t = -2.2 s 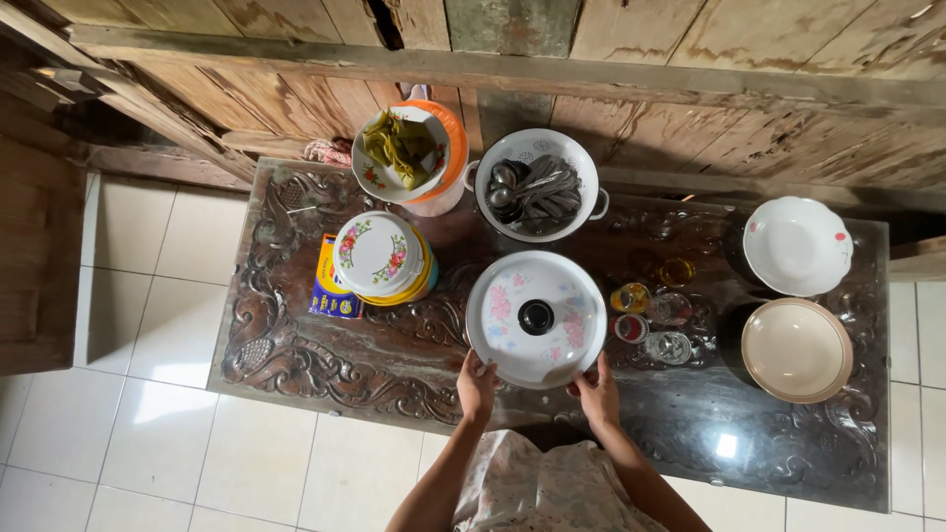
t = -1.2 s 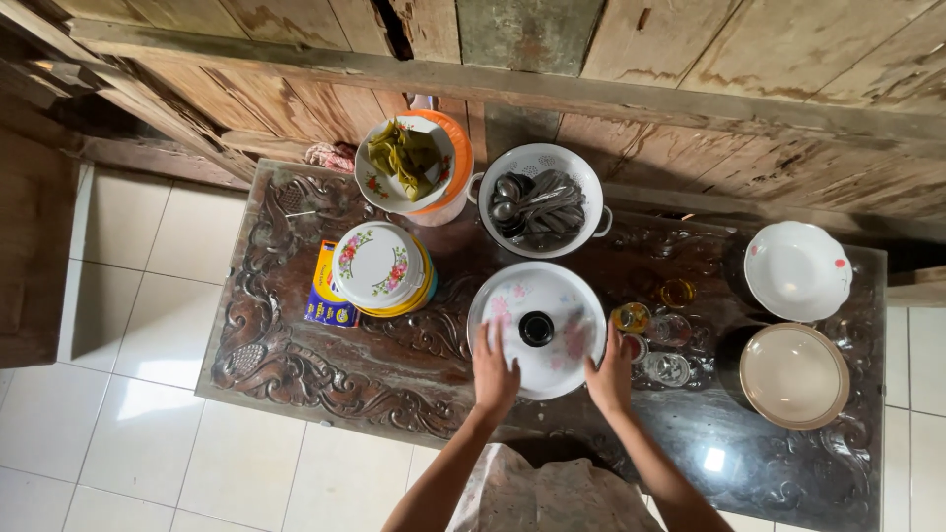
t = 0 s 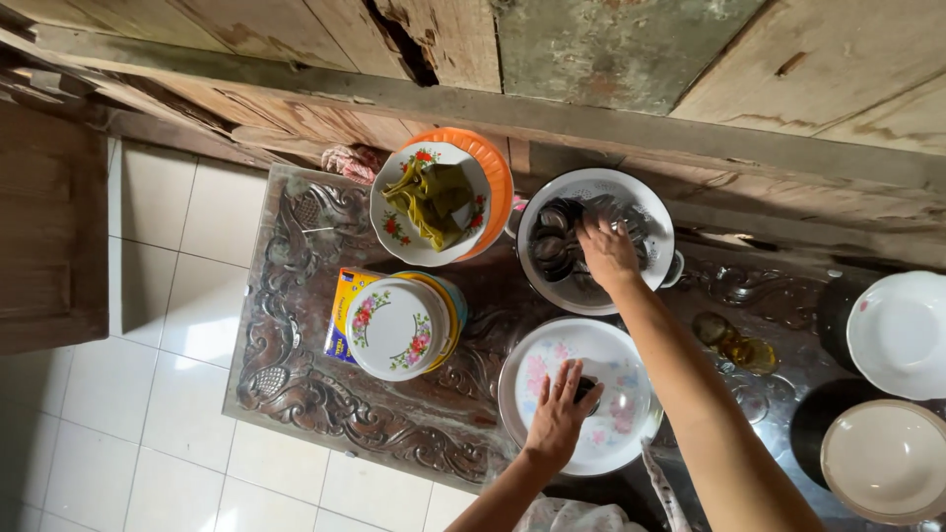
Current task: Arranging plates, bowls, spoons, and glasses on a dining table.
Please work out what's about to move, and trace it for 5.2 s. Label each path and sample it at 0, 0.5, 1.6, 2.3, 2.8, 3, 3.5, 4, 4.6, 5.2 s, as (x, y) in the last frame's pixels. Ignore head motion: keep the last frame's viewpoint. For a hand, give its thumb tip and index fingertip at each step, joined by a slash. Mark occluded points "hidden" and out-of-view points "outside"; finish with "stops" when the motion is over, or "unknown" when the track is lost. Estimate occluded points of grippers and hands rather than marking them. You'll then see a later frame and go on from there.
bunch of metal spoons: hidden (577, 248) (581, 304) outside outside outside outside outside outside outside
metal spoon: hidden hidden hidden hidden hidden hidden outside outside outside (868, 453)
left hand: (567, 416)/(599, 384) (564, 416)/(598, 382) (593, 431)/(579, 377) outside outside outside outside outside outside outside
right hand: (589, 247)/(580, 217) (593, 248)/(594, 242) (600, 339)/(613, 322) outside outside outside outside outside outside (857, 468)/(854, 462)

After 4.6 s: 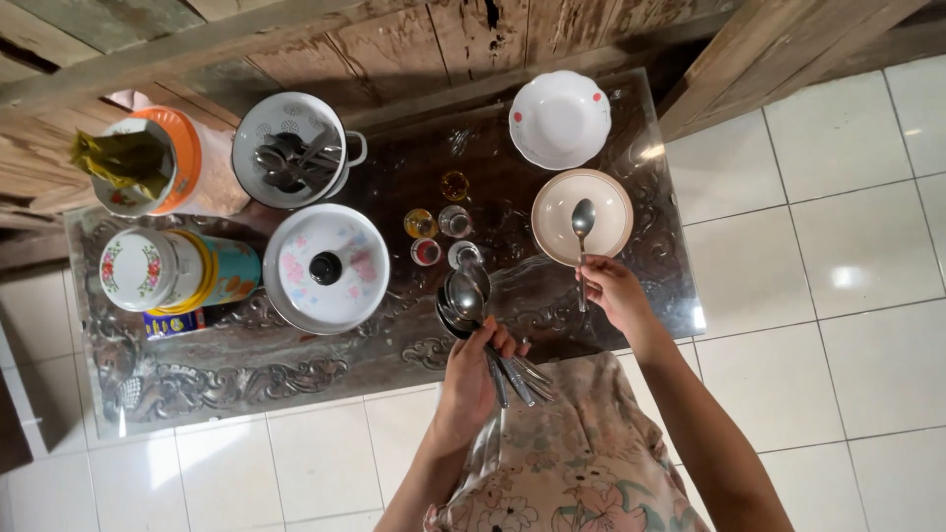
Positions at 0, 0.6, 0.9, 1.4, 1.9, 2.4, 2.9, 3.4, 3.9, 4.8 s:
bunch of metal spoons: (480, 332) (513, 282) (520, 278) (520, 274) (519, 282) (531, 285) (482, 345) (458, 384) (473, 357) (516, 275)
metal spoon: (582, 247) (569, 219) stops
metal spoon: hidden hidden hidden hidden hidden hidden hidden (480, 382) (550, 293) (553, 137)
left hand: (486, 323)/(493, 329) (516, 276)/(522, 281) (521, 269)/(529, 276) (523, 266)/(531, 275) (522, 273)/(530, 284) (530, 283)/(544, 285) (493, 339)/(503, 336) (466, 380)/(477, 375) (481, 347)/(488, 362) (516, 262)/(525, 272)
right hand: (585, 268)/(580, 261) (570, 234)/(569, 231) (570, 233)/(569, 230) (567, 237)/(565, 232) (569, 240)/(567, 232) (554, 237)/(547, 233) (514, 363)/(522, 340) (494, 407)/(499, 395) (558, 311)/(557, 304) (556, 155)/(556, 154)

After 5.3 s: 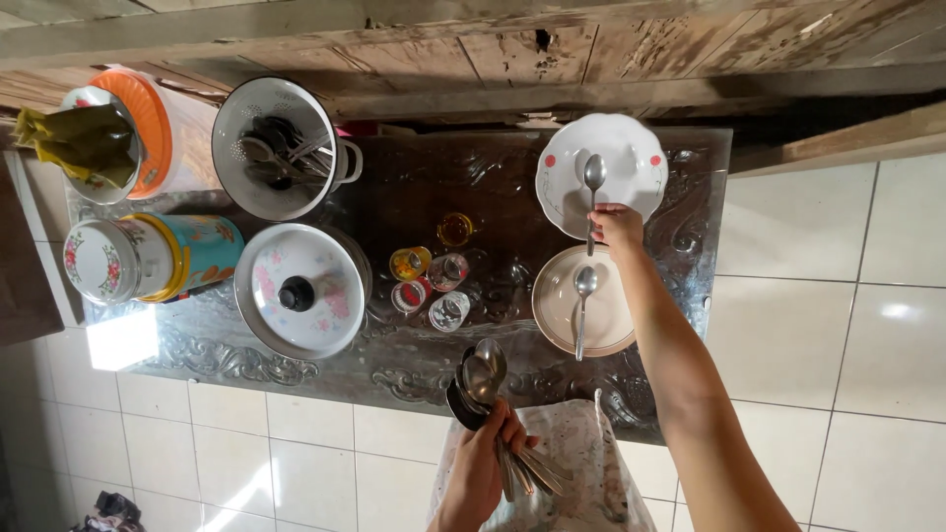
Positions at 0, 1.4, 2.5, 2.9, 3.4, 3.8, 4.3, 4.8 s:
bunch of metal spoons: (494, 417) (482, 468) outside outside outside (226, 466) (254, 428) (304, 419)
left hand: (498, 403)/(507, 418) (484, 468)/(500, 464) outside outside (252, 523)/(261, 531) (229, 458)/(234, 475) (263, 421)/(263, 441) (310, 408)/(315, 424)
right hand: (592, 212)/(594, 207) (530, 419)/(529, 397) outside outside outside/(311, 497) (329, 431)/(334, 400) (455, 316)/(479, 296) (472, 316)/(481, 292)

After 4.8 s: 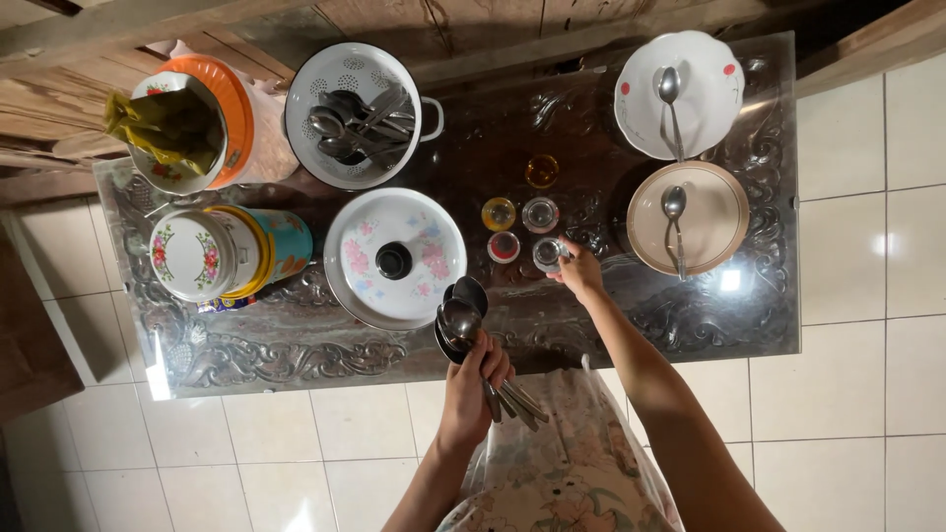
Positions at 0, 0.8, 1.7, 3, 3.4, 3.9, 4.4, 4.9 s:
bunch of metal spoons: (476, 347) (495, 338) (498, 342) (281, 321) (290, 310) (290, 314) (317, 338) (386, 392)
clear drinking glass: (551, 254) (608, 182) (612, 170) (592, 178) stops
left hand: (481, 335)/(488, 351) (499, 325)/(506, 344) (503, 331)/(510, 347) (283, 311)/(291, 323) (284, 311)/(295, 309) (299, 317)/(308, 315) (321, 351)/(339, 336) (383, 407)/(402, 376)
right hand: (561, 257)/(562, 234) (614, 188)/(621, 171) (609, 186)/(637, 168) (306, 250)/(302, 244) (304, 301)/(305, 288) (286, 333)/(298, 306) (331, 375)/(337, 337) (395, 426)/(409, 406)

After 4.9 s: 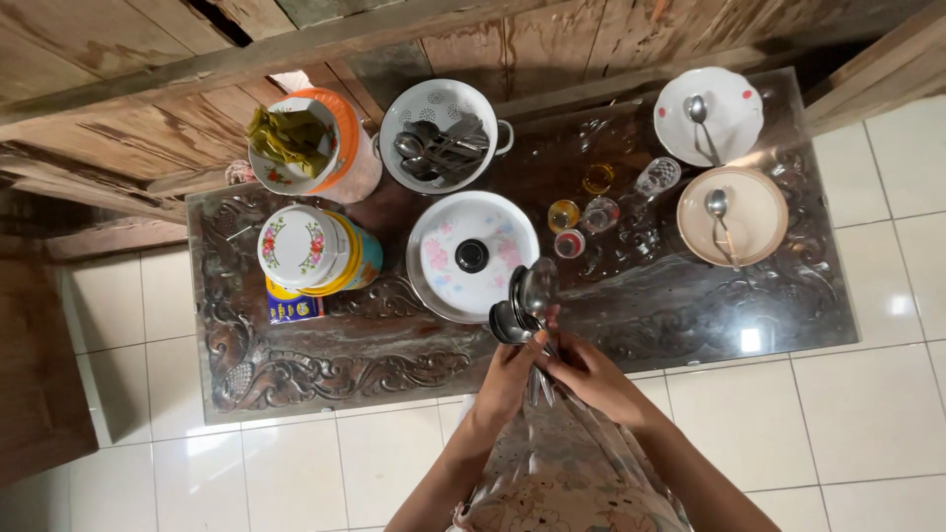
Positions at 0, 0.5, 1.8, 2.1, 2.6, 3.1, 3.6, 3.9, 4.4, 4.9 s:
bunch of metal spoons: (532, 328) (604, 350) (648, 369) (656, 369) (680, 363) (672, 354) (644, 372) (627, 371) (555, 349) (469, 284)
left hand: (539, 332)/(548, 311) (617, 364)/(632, 349) (647, 325)/(648, 318) (641, 331)/(652, 319) (665, 346)/(665, 318) (687, 375)/(679, 351) (639, 351)/(657, 345) (627, 352)/(650, 341) (555, 337)/(568, 336) (468, 279)/(485, 287)
right hand: (544, 358)/(545, 351) (602, 398)/(593, 363) (643, 407)/(633, 401) (647, 403)/(639, 406) (658, 391)/(654, 393) (666, 384)/(663, 349) (662, 392)/(651, 379) (650, 390)/(640, 361) (575, 393)/(574, 355) (478, 339)/(485, 286)

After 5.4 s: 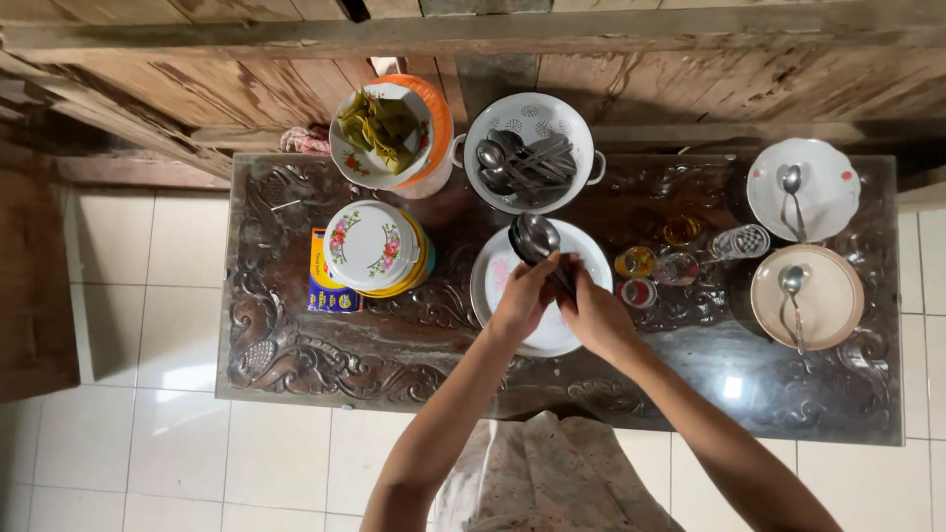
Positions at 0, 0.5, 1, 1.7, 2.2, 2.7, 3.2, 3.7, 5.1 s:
white floral lid with black knob: (541, 287) (541, 287) (541, 287) (538, 285) (517, 306) (458, 371) (417, 374) (425, 355) (429, 347)
bunch of metal spoons: (548, 259) (538, 179) (529, 173) (520, 178) stops
left hand: (552, 256)/(566, 257) (525, 199)/(526, 187) (540, 261)/(535, 240) (544, 295)/(551, 278) (518, 321)/(531, 302) (461, 388)/(464, 362) (424, 385)/(424, 363) (433, 362)/(433, 345) (484, 297)/(477, 281)
right hand: (564, 298)/(577, 266) (544, 201)/(558, 195) (538, 189)/(547, 178) (529, 194)/(531, 166) (561, 234)/(561, 213) (548, 274)/(546, 261) (545, 295)/(541, 279) (527, 293)/(525, 274) (560, 302)/(576, 269)

